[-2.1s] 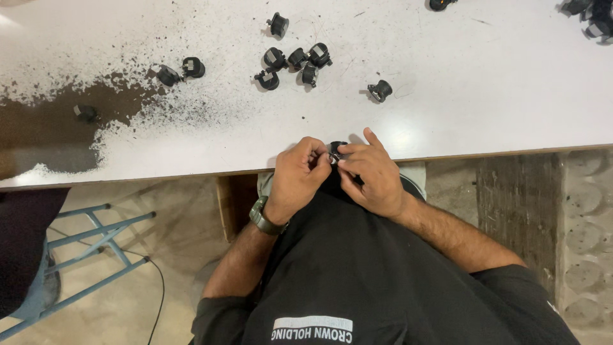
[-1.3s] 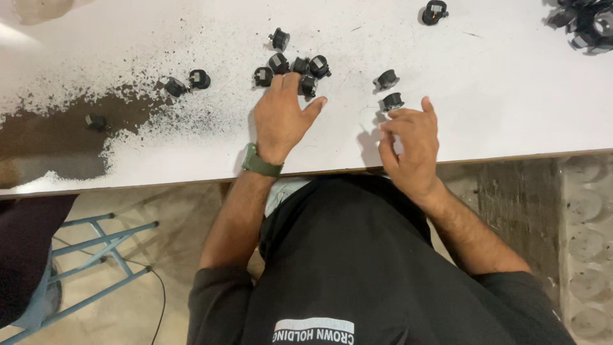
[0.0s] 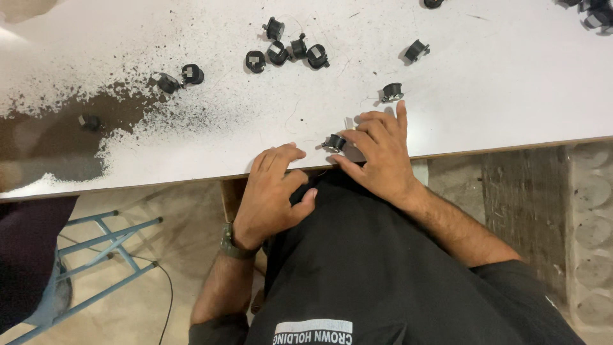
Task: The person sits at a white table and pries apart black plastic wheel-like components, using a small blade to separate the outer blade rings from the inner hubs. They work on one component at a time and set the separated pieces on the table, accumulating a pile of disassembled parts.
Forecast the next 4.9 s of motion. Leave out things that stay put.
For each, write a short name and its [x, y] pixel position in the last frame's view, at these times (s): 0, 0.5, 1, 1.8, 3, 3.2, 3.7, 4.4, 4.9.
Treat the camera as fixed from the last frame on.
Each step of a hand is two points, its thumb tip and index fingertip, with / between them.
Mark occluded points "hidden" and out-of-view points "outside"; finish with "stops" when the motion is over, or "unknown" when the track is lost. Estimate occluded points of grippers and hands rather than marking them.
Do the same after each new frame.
black plastic hub: [334, 144] [333, 144] [333, 143] [332, 146] [329, 142] [327, 150] [328, 155] [336, 153] [342, 149]
small blade knife: [349, 125] [356, 167] [353, 165] [353, 169] [344, 125] [340, 131] [337, 134] [353, 174] [362, 151]
left hand: [310, 192]/[302, 183] [329, 159]/[324, 150] [326, 158]/[324, 150] [322, 157]/[323, 153] [316, 152]/[314, 146] [311, 157]/[311, 153] [317, 158]/[316, 151] [325, 162]/[319, 161] [331, 162]/[327, 160]
right hand: [339, 156]/[345, 137] [347, 165]/[348, 158] [345, 162]/[344, 154] [344, 165]/[343, 159] [333, 157]/[336, 134] [333, 163]/[334, 142] [334, 165]/[336, 144] [344, 172]/[344, 165] [348, 166]/[345, 159]

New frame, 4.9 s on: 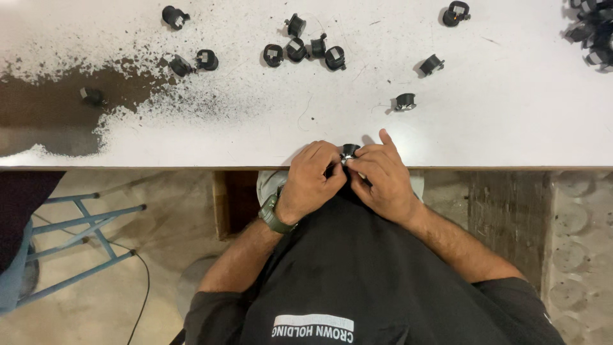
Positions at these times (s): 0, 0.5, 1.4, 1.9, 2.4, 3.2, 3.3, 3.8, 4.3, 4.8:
black plastic hub: [350, 152] [406, 104] stops
black plastic hub: [334, 58] [333, 59] [335, 153] [339, 151] stops
small blade knife: [368, 156] [380, 134] [353, 130] [349, 134] [352, 133] [353, 133] [353, 132] [362, 146] [353, 170] [352, 172]
left hand: [337, 164]/[334, 161] [348, 56]/[331, 57] [327, 160]/[335, 137] [334, 162]/[335, 148] [319, 179]/[317, 173] [332, 162]/[330, 155] [330, 160]/[329, 153] [332, 163]/[326, 153] [327, 160]/[327, 154] [331, 158]/[330, 153]
right hand: [352, 169]/[352, 163] [383, 149]/[378, 141] [340, 163]/[348, 146] [341, 163]/[348, 145] [341, 160]/[350, 146] [340, 163]/[346, 143] [340, 162]/[348, 144] [354, 162]/[354, 154] [345, 168]/[347, 159] [345, 168]/[346, 161]

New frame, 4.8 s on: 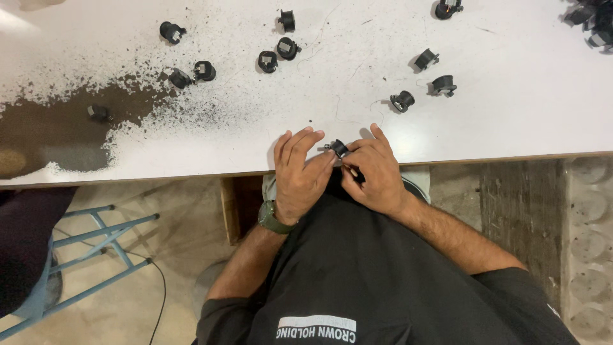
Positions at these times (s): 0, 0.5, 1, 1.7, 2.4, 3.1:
small blade knife: [353, 172] [353, 174] [351, 152] [347, 119] [344, 130] [347, 128]
left hand: [332, 158]/[331, 154] [327, 159]/[327, 155] [325, 157]/[327, 153] [319, 154]/[313, 145] [320, 163]/[320, 160] [318, 163]/[315, 160]
right hand: [346, 168]/[346, 161] [345, 168]/[346, 166] [346, 163]/[345, 158] [337, 157]/[339, 131] [332, 164]/[336, 145] [337, 166]/[338, 146]

